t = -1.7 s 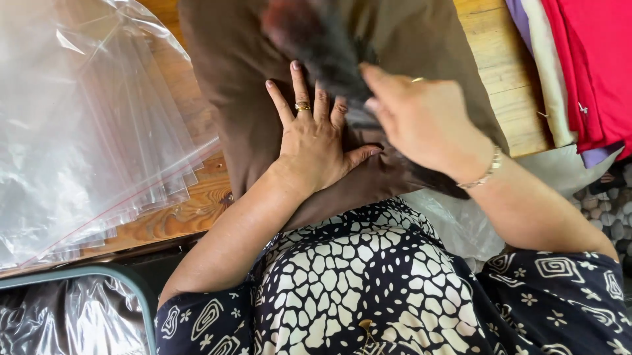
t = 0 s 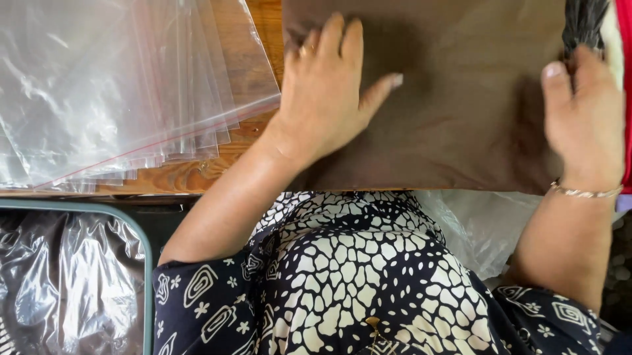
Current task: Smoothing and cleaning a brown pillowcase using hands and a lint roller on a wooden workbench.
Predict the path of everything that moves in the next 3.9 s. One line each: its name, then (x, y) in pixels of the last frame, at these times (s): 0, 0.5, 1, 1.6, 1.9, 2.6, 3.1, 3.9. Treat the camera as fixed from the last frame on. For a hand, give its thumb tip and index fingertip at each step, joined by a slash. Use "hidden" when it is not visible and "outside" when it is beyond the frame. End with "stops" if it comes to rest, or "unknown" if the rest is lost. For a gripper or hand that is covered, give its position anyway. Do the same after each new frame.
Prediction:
brown pillowcase: (425, 84) (439, 74) (471, 82) stops
dark feather duster: (585, 35) (619, 110) (619, 110) outside hidden (572, 12) outside (577, 72)
right hand: (556, 67)/(566, 81) (611, 17)/(620, 17) (613, 96)/(619, 97) (630, 85)/outside outside (526, 68)/(504, 30) (608, 41)/(609, 4) (534, 170)/(533, 129)

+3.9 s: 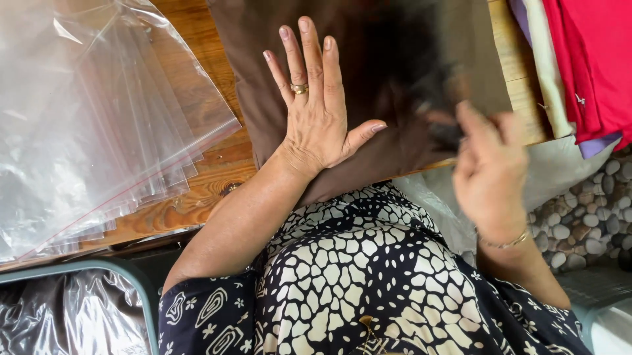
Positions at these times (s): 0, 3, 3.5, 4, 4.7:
dark feather duster: (420, 64) (505, 53) (505, 53) (505, 53) (289, 137)
left hand: (387, 124)/(328, 42) (376, 104)/(346, 46) (376, 103)/(345, 47) (380, 112)/(358, 55) (387, 151)/(376, 101)
right hand: (476, 143)/(463, 107) (456, 245)/(484, 269) (449, 307)/(434, 317) unknown

